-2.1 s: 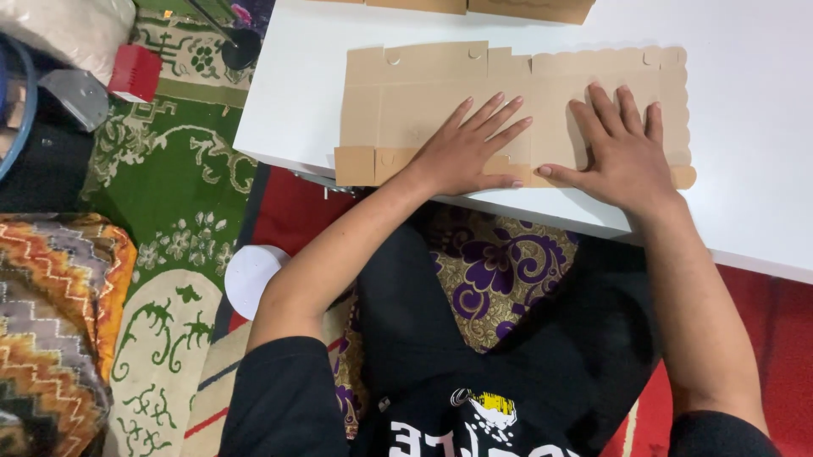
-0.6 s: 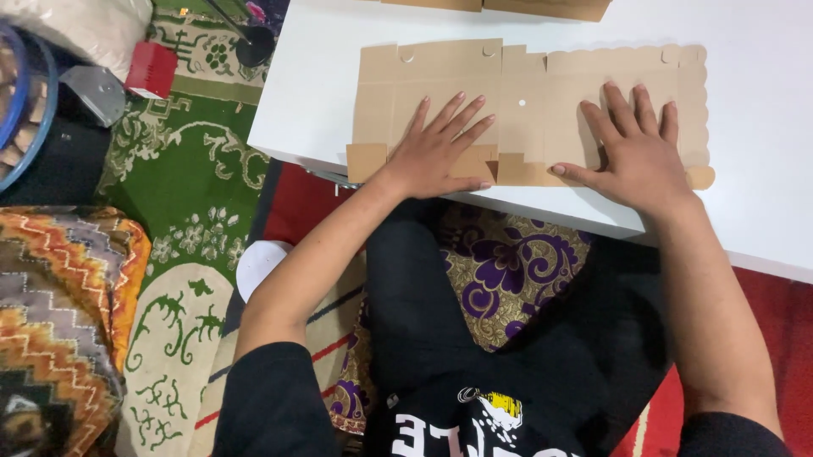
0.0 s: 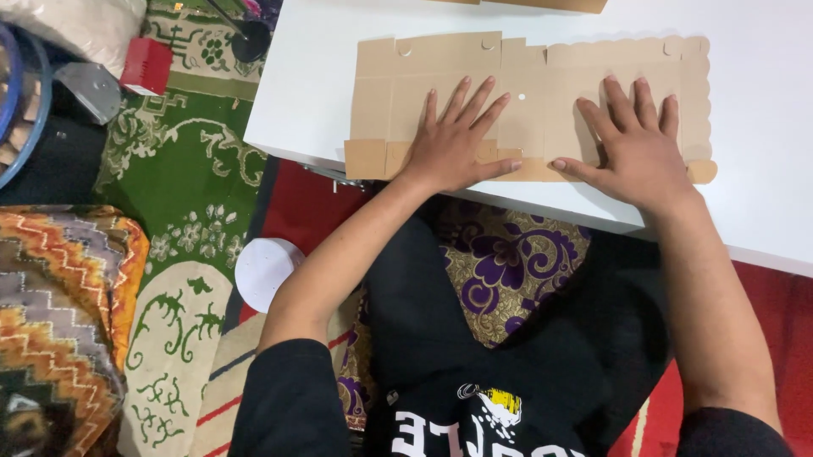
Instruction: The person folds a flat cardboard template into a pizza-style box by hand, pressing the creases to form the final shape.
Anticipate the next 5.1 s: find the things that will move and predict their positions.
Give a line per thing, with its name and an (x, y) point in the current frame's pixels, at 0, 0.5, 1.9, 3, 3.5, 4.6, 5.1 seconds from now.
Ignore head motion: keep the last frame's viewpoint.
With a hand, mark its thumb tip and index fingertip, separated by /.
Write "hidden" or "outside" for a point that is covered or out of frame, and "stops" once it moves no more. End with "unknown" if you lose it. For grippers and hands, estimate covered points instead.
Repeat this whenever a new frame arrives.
right hand: (554, 169)/(583, 103) (547, 176)/(557, 112) (528, 189)/(524, 109) (529, 187)/(526, 113) (529, 179)/(527, 112) (531, 187)/(526, 117) (530, 189)/(526, 119)

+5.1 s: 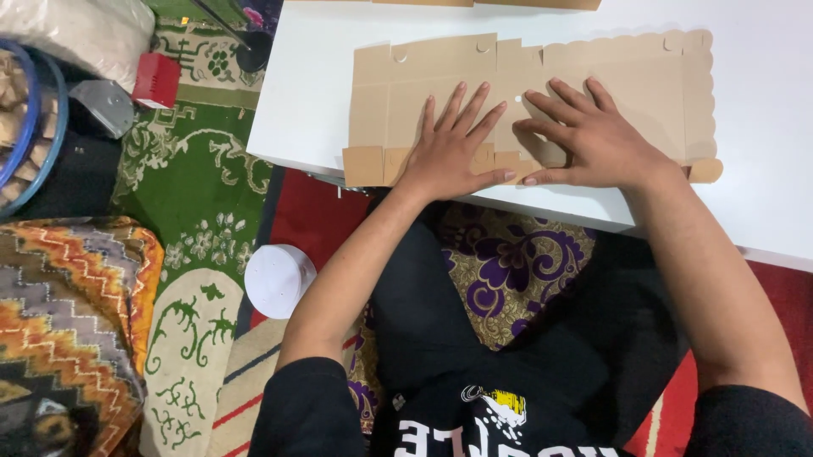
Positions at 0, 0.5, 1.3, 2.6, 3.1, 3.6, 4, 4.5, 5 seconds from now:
left hand: (514, 176)/(502, 103) (512, 176)/(505, 113) (504, 171)/(498, 117) (511, 180)/(506, 120) stops

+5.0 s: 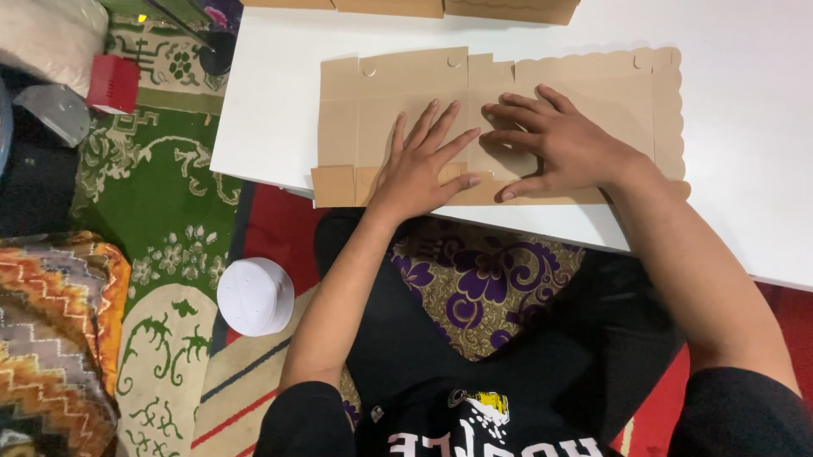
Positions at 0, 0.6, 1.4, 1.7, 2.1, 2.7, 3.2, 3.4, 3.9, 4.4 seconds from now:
left hand: (480, 181)/(479, 133) (485, 193)/(478, 131) (491, 200)/(481, 134) (481, 170)/(480, 133) (487, 205)/(483, 135) (486, 193)/(481, 135) (487, 185)/(479, 135) (488, 185)/(479, 136) (485, 177)/(480, 136) (490, 189)/(481, 136)
right hand: (499, 209)/(488, 140) (499, 208)/(486, 141) (502, 207)/(489, 140) (501, 207)/(488, 140) (501, 201)/(490, 141) (499, 192)/(491, 139) (500, 199)/(487, 141) (500, 203)/(487, 141) (502, 196)/(488, 143) (500, 210)/(485, 142)

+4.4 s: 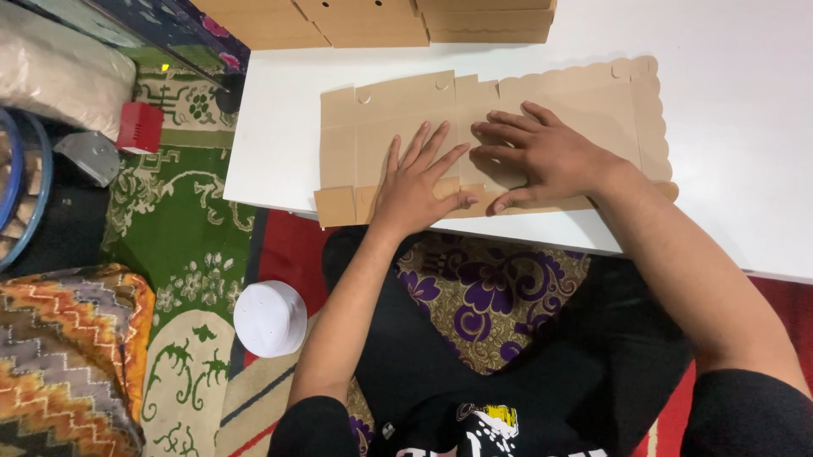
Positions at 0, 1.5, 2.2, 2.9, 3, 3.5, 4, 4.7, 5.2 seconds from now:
left hand: (481, 198)/(470, 147) (484, 210)/(468, 146) (481, 207)/(470, 146) (482, 209)/(470, 146) (482, 209)/(469, 146) (460, 177)/(469, 147) (480, 208)/(469, 147) (482, 226)/(470, 147) (473, 204)/(470, 148)
right hand: (492, 217)/(475, 153) (494, 222)/(475, 156) (498, 225)/(475, 158) (494, 221)/(476, 157) (492, 219)/(475, 156) (490, 194)/(477, 154) (492, 220)/(474, 158) (499, 237)/(471, 158) (502, 241)/(468, 164)

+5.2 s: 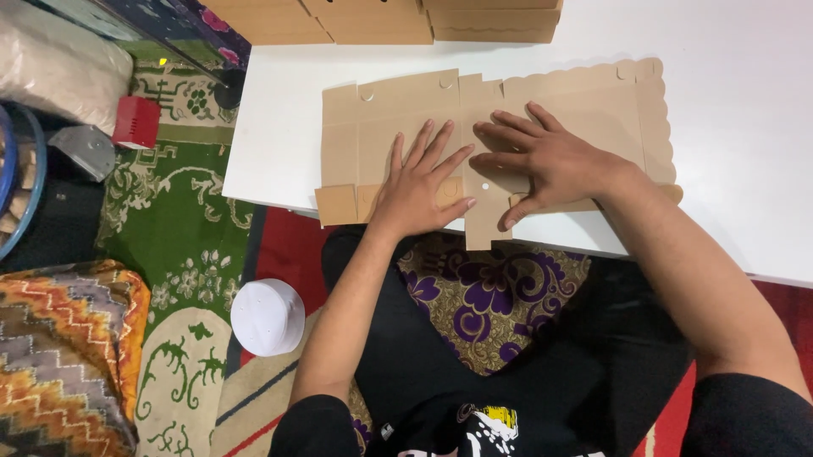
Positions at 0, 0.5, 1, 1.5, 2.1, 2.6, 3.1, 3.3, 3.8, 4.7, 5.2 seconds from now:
flat brown cardboard box template: (490, 145) (492, 145) (492, 145) (490, 146) (491, 145) (490, 146) (490, 144) (490, 145) (491, 145) (477, 152) (474, 154)
left hand: (476, 204)/(473, 148) (472, 194)/(476, 148) (466, 182)/(475, 150) (454, 167)/(472, 147) (483, 207)/(470, 147) (483, 216)/(473, 147) (483, 214)/(473, 145) (483, 215)/(473, 148) (484, 210)/(474, 147) (480, 199)/(467, 153) (470, 193)/(463, 146)
right hand: (505, 241)/(472, 164) (511, 248)/(470, 167) (506, 244)/(469, 167) (497, 212)/(476, 165) (497, 226)/(474, 161) (499, 219)/(477, 160) (500, 230)/(476, 157) (497, 220)/(477, 157) (497, 227)/(477, 157) (488, 221)/(471, 160) (479, 205)/(467, 156)

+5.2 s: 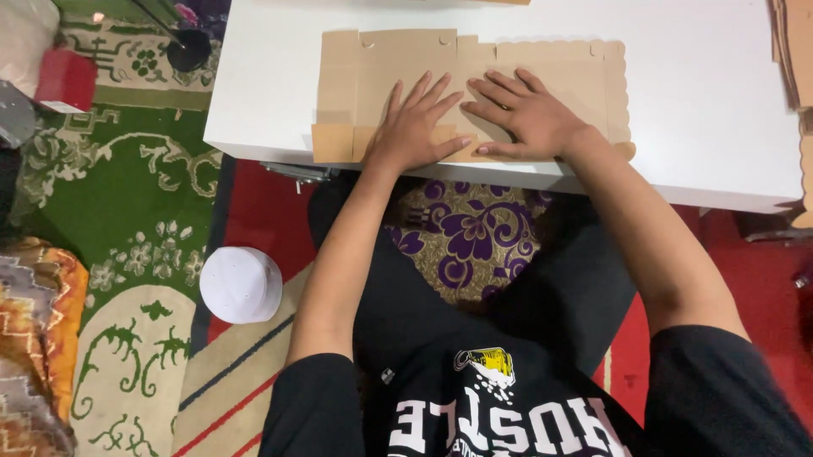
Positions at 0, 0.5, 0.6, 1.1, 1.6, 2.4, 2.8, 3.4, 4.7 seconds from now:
flat brown cardboard box template: (474, 99) (476, 97) (476, 98) (479, 98) (477, 97) (472, 99) (473, 108) (474, 145) (478, 152)
left hand: (469, 141)/(460, 93) (448, 117)/(458, 92) (451, 117)/(459, 94) (460, 118)/(460, 94) (459, 120)/(458, 92) (453, 131)/(448, 93) (459, 142)/(450, 107) (477, 185)/(454, 148) (467, 186)/(458, 148)
right hand: (480, 151)/(466, 102) (477, 145)/(472, 108) (477, 144)/(473, 107) (472, 157)/(474, 109) (471, 161)/(474, 108) (493, 167)/(465, 118) (493, 153)/(477, 141) (523, 190)/(593, 172) (464, 211)/(469, 220)

